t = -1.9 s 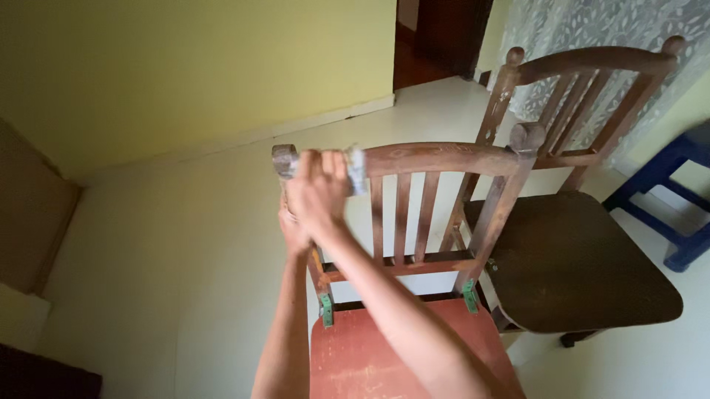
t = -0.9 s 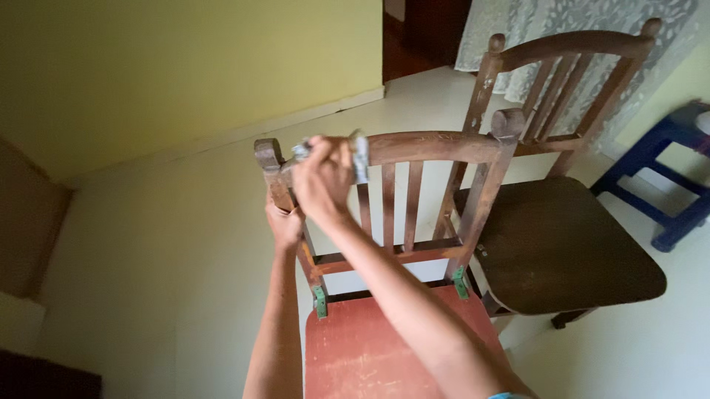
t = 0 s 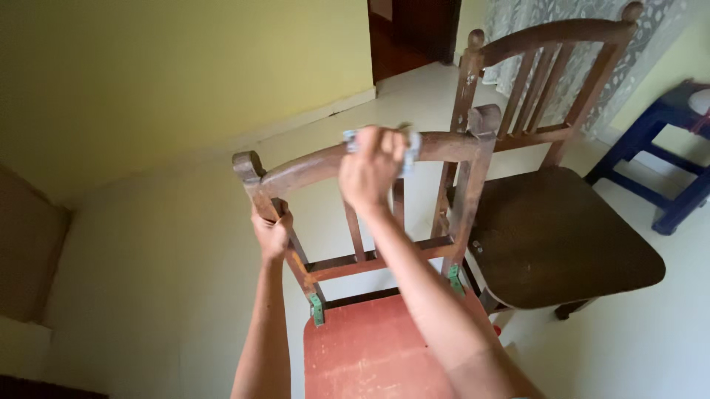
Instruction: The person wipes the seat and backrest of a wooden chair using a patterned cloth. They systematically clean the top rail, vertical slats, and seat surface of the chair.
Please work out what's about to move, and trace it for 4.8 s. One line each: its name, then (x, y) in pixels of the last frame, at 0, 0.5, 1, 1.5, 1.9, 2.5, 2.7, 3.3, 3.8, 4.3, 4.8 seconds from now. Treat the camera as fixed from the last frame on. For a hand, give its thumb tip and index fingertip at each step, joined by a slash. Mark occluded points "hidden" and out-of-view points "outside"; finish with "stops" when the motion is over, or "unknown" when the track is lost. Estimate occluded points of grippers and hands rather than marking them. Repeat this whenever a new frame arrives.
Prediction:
blue and white patterned cloth: (386, 146) (342, 139) (411, 139) (303, 161) (417, 147) (300, 168) (389, 147) (304, 163) (320, 160) (370, 146) (396, 143)
left hand: (287, 212)/(280, 205) (281, 209)/(277, 205) (287, 212)/(280, 203) (290, 206)/(282, 193) (292, 214)/(287, 206) (296, 198)/(273, 171) (291, 197)/(262, 167) (288, 196)/(272, 170) (285, 195)/(270, 172) (281, 197)/(265, 171) (275, 195)/(264, 173)
right hand: (365, 148)/(361, 138) (314, 140)/(322, 144) (402, 133)/(401, 130) (282, 174)/(287, 162) (410, 172)/(423, 148) (285, 192)/(287, 175) (367, 163)/(372, 157) (286, 187)/(284, 180) (300, 183)/(299, 177) (344, 167)/(336, 157) (385, 161)/(382, 140)

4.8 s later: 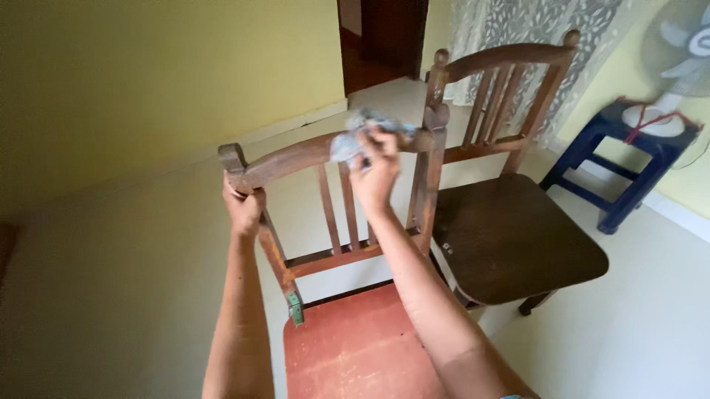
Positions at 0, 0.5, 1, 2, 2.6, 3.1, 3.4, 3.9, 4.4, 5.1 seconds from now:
blue and white patterned cloth: (369, 136) (394, 141) (391, 117) (401, 118) (254, 165) (378, 125) (280, 160) (386, 140) (301, 151) (397, 129)
left hand: (258, 189)/(247, 167) (257, 192)/(242, 162) (257, 188)/(236, 160) (262, 187)/(241, 165) (261, 193)/(247, 166) (265, 190)/(249, 169) (265, 191)/(250, 171) (257, 197)/(244, 177) (264, 187)/(249, 172) (265, 196)/(253, 180)
right hand: (360, 153)/(357, 133) (383, 160)/(387, 146) (389, 128)/(396, 123) (393, 132)/(393, 128) (277, 166)/(268, 148) (381, 129)/(384, 120) (271, 167)/(270, 151) (391, 141)/(383, 128) (300, 164)/(295, 169) (397, 131)/(397, 115)

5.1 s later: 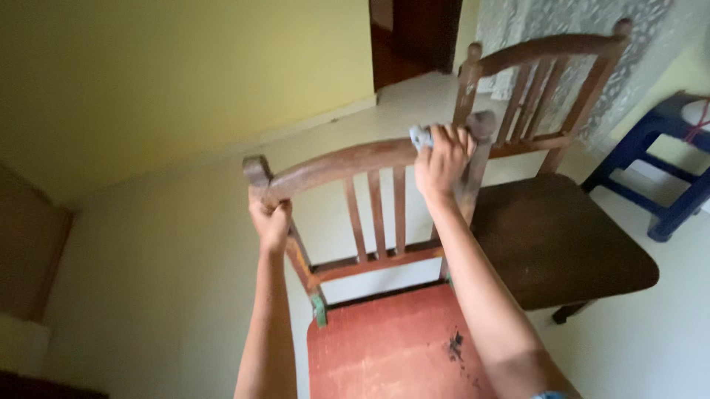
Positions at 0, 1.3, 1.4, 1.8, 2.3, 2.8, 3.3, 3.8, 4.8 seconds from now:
blue and white patterned cloth: (427, 137) (348, 153) (305, 169) (368, 153) (398, 258) (341, 193) (340, 190) (350, 244) (352, 246)
right hand: (428, 139)/(428, 123) (338, 165)/(341, 148) (288, 182)/(290, 164) (372, 155)/(368, 139) (434, 243)/(414, 242) (330, 206)/(354, 189) (341, 193)/(359, 175) (352, 246)/(363, 236) (361, 248)/(360, 242)

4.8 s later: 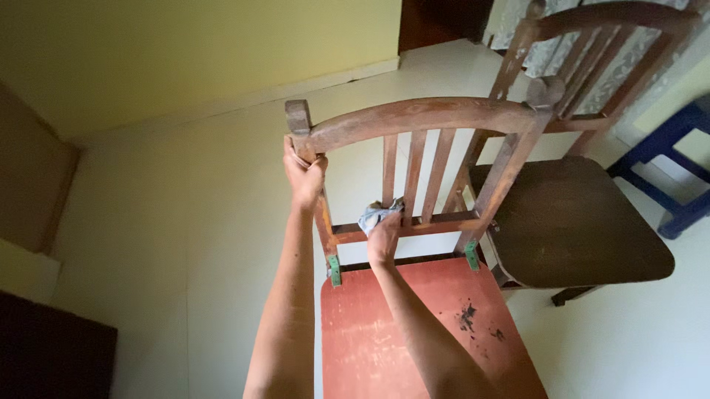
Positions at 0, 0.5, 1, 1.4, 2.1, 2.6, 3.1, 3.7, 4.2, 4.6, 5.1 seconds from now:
blue and white patterned cloth: (379, 215) (414, 239) (441, 196) (432, 215) (409, 139) (406, 206) (404, 141) (404, 209) stops
right hand: (388, 217)/(387, 211) (418, 245)/(420, 229) (441, 196)/(436, 204) (452, 211)/(440, 196) (403, 142)/(416, 140) (401, 209)/(414, 203) (401, 140)/(416, 131) (394, 230)/(417, 213) (394, 223)/(421, 203) (399, 219)/(406, 213) (400, 224)/(415, 203)

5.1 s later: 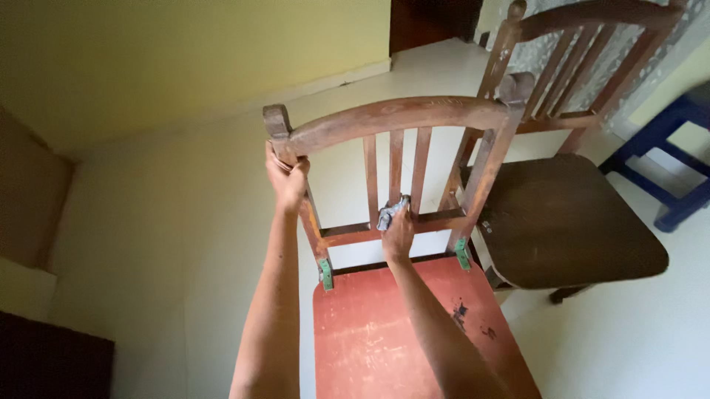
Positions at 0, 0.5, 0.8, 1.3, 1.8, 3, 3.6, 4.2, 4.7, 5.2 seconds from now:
blue and white patterned cloth: (393, 212) (390, 213) (393, 216) (441, 241) (413, 140) (416, 212) (416, 210) (417, 211) (420, 142) (413, 176)
right hand: (390, 222)/(403, 201) (391, 218)/(401, 206) (392, 222)/(402, 204) (454, 232)/(445, 220) (410, 138)/(416, 139) (407, 213)/(423, 204) (408, 219)/(422, 201) (413, 223)/(422, 198) (415, 137)/(422, 136) (417, 174)/(409, 172)

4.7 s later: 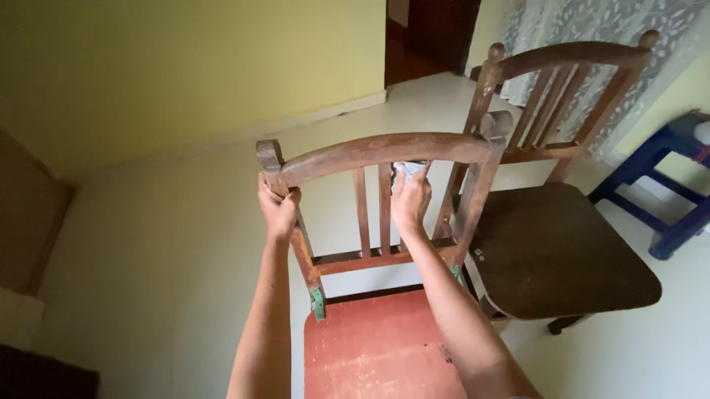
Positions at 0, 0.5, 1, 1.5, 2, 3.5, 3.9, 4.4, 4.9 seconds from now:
blue and white patterned cloth: (409, 171) (405, 202) (408, 207) (402, 174) (406, 231) (409, 231) (429, 245) (394, 171) (388, 177)
right hand: (405, 166)/(411, 164) (408, 200)/(401, 198) (412, 206)/(407, 199) (408, 164)/(400, 165) (405, 227)/(400, 216) (402, 238)/(415, 229) (420, 250)/(439, 236) (378, 190)/(381, 183) (382, 189)/(394, 180)

